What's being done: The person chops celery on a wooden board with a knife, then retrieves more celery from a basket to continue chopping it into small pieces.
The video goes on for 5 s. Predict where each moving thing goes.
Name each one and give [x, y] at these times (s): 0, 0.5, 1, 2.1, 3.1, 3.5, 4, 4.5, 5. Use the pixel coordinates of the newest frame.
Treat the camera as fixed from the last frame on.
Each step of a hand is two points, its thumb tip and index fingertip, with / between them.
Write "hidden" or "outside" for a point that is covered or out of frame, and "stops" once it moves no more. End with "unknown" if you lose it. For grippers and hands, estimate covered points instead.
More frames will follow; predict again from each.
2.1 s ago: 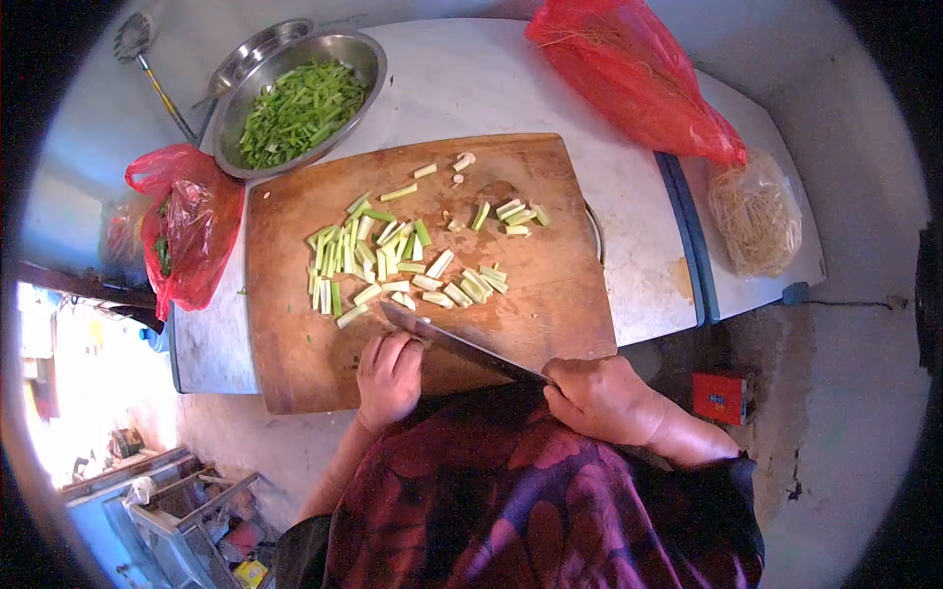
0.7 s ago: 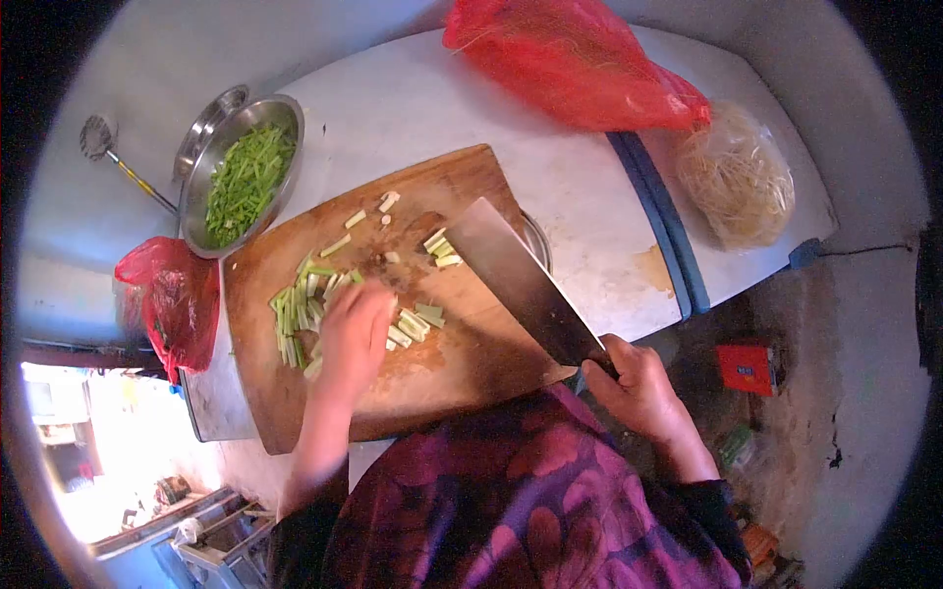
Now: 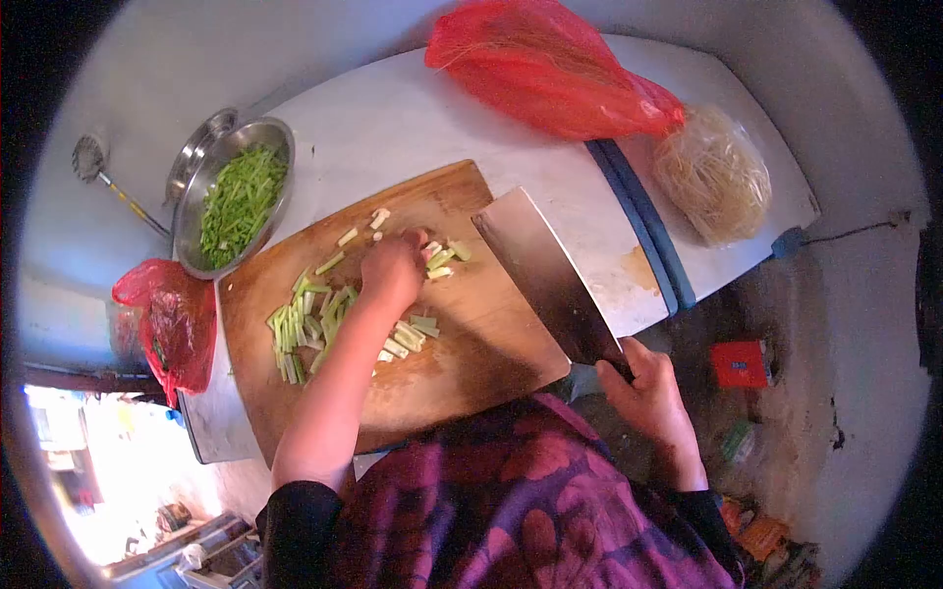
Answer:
steel cleaver with dark handle: [548, 283] [527, 284] [419, 367] [419, 381] [407, 378] [471, 302] [547, 283] [428, 374] [409, 382]
left hand: [424, 254]/[420, 251] [405, 267]/[411, 257] [380, 403]/[380, 383] [386, 400]/[384, 391] [383, 397]/[383, 393] [381, 337]/[378, 330] [435, 266]/[430, 262] [378, 400]/[378, 391] [376, 398]/[376, 389]
right hand: [601, 366]/[605, 351] [582, 372]/[585, 357] [501, 413]/[510, 401] [501, 414]/[506, 410] [489, 417]/[498, 409] [542, 377]/[553, 370] [591, 363]/[597, 359] [510, 414]/[518, 399] [498, 414]/[500, 401]

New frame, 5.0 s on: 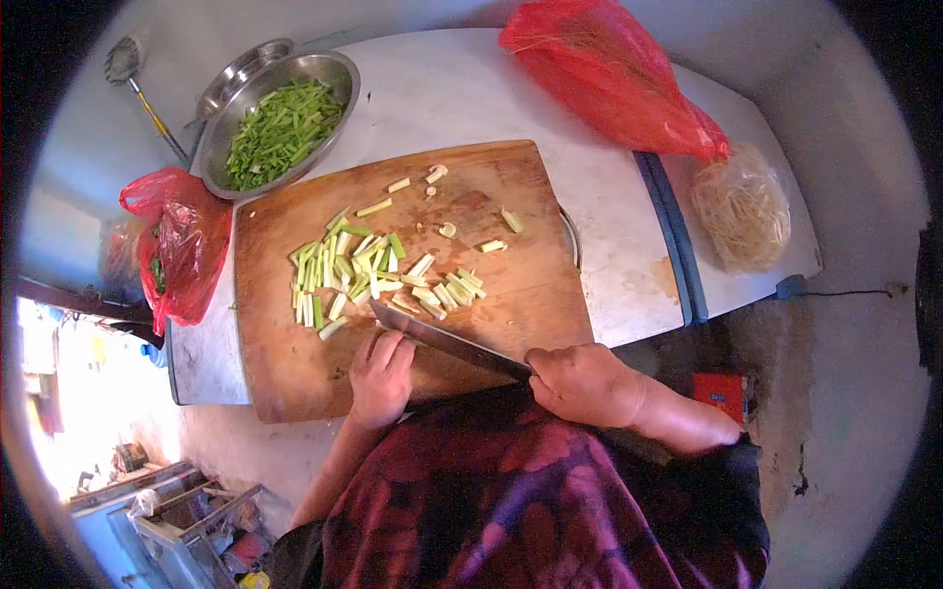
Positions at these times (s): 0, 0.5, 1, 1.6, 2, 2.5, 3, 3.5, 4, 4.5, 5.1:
steel cleaver with dark handle: [451, 342] [507, 293] [593, 266] [455, 328] [431, 345] [427, 333] [580, 250] [563, 266] [420, 344] [412, 355] [451, 298]
left hand: [404, 355]/[408, 345] [396, 295]/[397, 280] [511, 225]/[521, 214] [392, 356]/[394, 349] [392, 359]/[393, 349] [393, 352]/[395, 345] [431, 185]/[427, 174] [412, 228]/[423, 208] [377, 371]/[378, 362] [378, 365]/[376, 359] [369, 351]/[350, 328]
right hand: [540, 385]/[541, 374] [578, 362]/[584, 354] [640, 349]/[641, 348] [534, 380]/[546, 369] [513, 386]/[521, 373] [502, 378]/[512, 372] [617, 339]/[617, 337] [613, 349]/[616, 348] [504, 391]/[514, 376] [497, 397]/[503, 385] [512, 365]/[523, 373]

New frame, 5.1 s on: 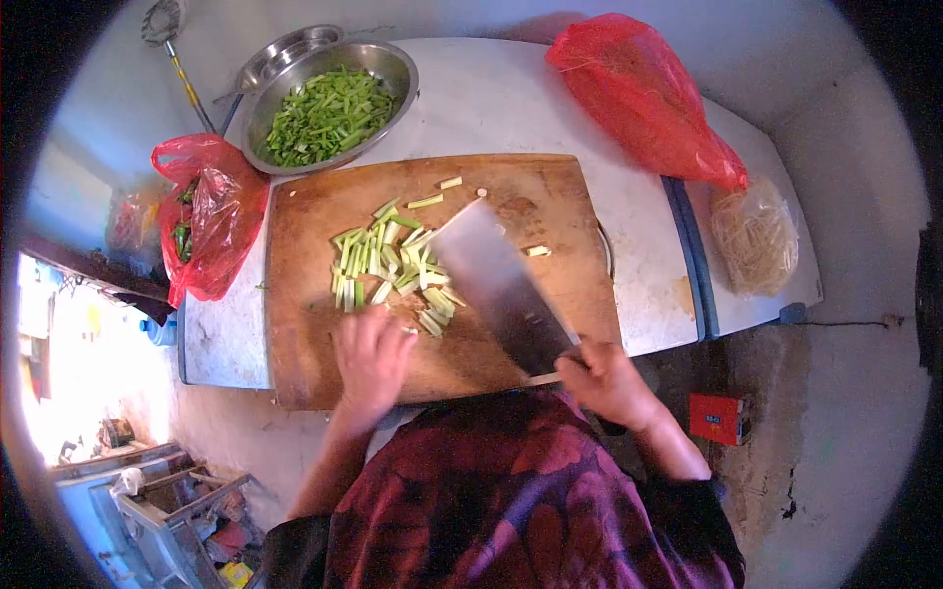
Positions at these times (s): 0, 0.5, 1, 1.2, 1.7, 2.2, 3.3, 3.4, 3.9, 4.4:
steel cleaver with dark handle: [507, 294] [587, 298] [470, 318] [449, 312] [327, 101] [523, 106] [615, 258] [590, 256] [465, 278] [361, 192]
pile of chopped celery pieces: [395, 262] [428, 270] [439, 266] [433, 266] [364, 79] [328, 115] stops
left hand: [412, 341]/[396, 317] [428, 316]/[397, 237] [487, 313]/[446, 248] [469, 299]/[434, 250] [371, 75]/[343, 45] [426, 226]/[418, 182] [461, 295]/[461, 269] [444, 321]/[438, 274] [457, 305]/[401, 248] [383, 194]/[356, 150]
right hand: [561, 361]/[569, 369] [602, 352]/[600, 365] [495, 361]/[497, 367] [481, 359]/[486, 368] [377, 147]/[391, 164] [576, 191]/[582, 211] [617, 321]/[616, 329] [599, 319]/[600, 329] [503, 339]/[507, 345] [407, 277]/[415, 283]

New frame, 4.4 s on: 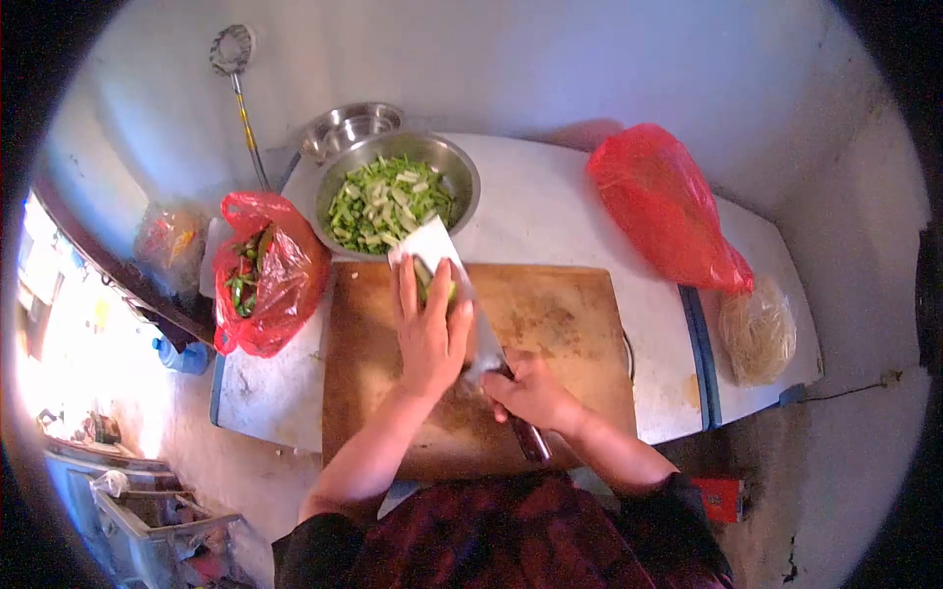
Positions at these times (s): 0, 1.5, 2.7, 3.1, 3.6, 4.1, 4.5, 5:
steel cleaver with dark handle: [464, 312] [515, 504] hidden hidden hidden hidden hidden hidden
left hand: [465, 305]/[444, 263] outside outside outside outside outside outside outside
right hand: [479, 378]/[482, 382] [462, 577]/[452, 570] outside outside outside outside outside unknown

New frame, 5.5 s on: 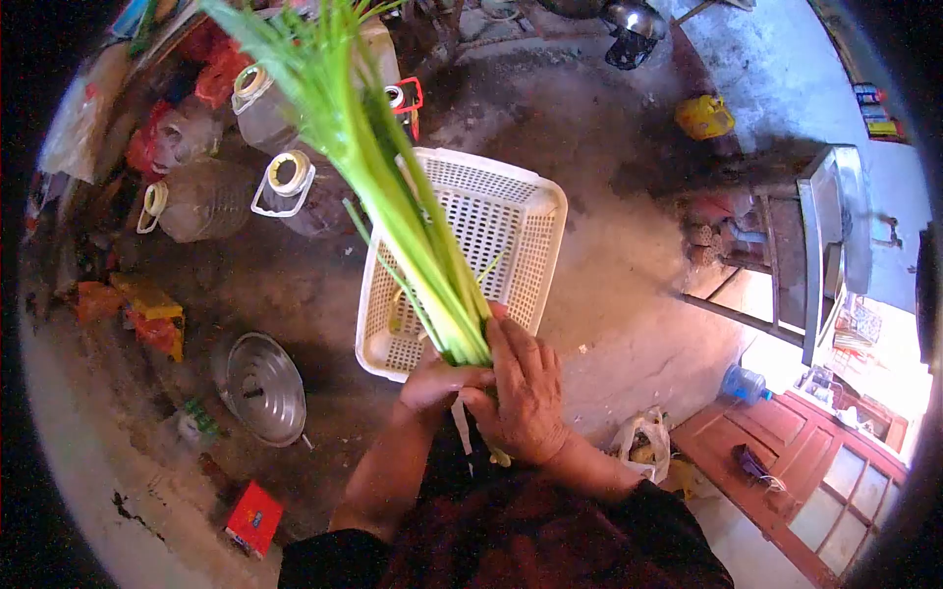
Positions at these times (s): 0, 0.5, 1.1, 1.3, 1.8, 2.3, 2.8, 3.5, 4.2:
bunch of long celery stalks: [390, 199] [243, 307] [195, 332] [191, 335] [181, 348] [195, 344] [317, 397] [748, 565] outside
single straight pale celery stalk: [486, 272] [486, 272] [437, 273] [425, 280] [441, 275] [422, 266] [415, 352] hidden hidden
thin curved celery sprig: [398, 303] [398, 303] [398, 303] [398, 303] [411, 287] hidden hidden hidden hidden
left hand: [494, 372]/[487, 301] [334, 425]/[357, 359] [300, 450]/[316, 387] [296, 451]/[313, 390] [292, 449]/[310, 384] [313, 453]/[325, 394] [433, 474]/[442, 398] outside/[697, 572] outside
right hand: [461, 384]/[498, 318] [447, 378]/[440, 369] [424, 284]/[437, 287] [405, 279]/[423, 291] [428, 284]/[441, 290] [413, 277]/[417, 281] [441, 444]/[452, 424] outside/[702, 585] outside

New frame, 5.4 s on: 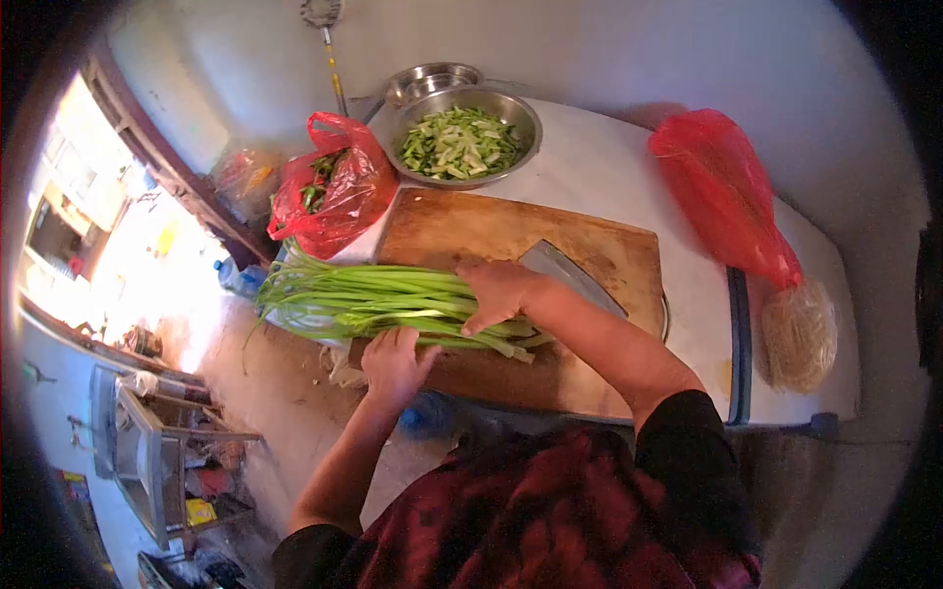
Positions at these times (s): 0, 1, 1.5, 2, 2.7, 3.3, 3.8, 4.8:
steel cleaver with dark handle: [575, 280] [645, 319] [566, 275] [567, 270] [578, 281] [552, 269] [592, 293] [623, 293]
bunch of long celery stalks: [401, 302] [413, 275] [406, 272] [403, 271] [400, 271] [399, 269] [417, 279] [424, 274]
left hand: [435, 353]/[415, 332] [471, 310]/[468, 241] [472, 330]/[482, 238] [476, 324]/[485, 228] [472, 327]/[485, 229] [475, 310]/[475, 222] [513, 312]/[509, 235] [508, 305]/[502, 247]
right hand: [471, 334]/[461, 279] [665, 393]/[680, 391] [581, 342]/[584, 353] [576, 342]/[582, 351] [578, 338]/[585, 350] [563, 339]/[564, 349] [585, 362]/[588, 374] [628, 366]/[630, 372]

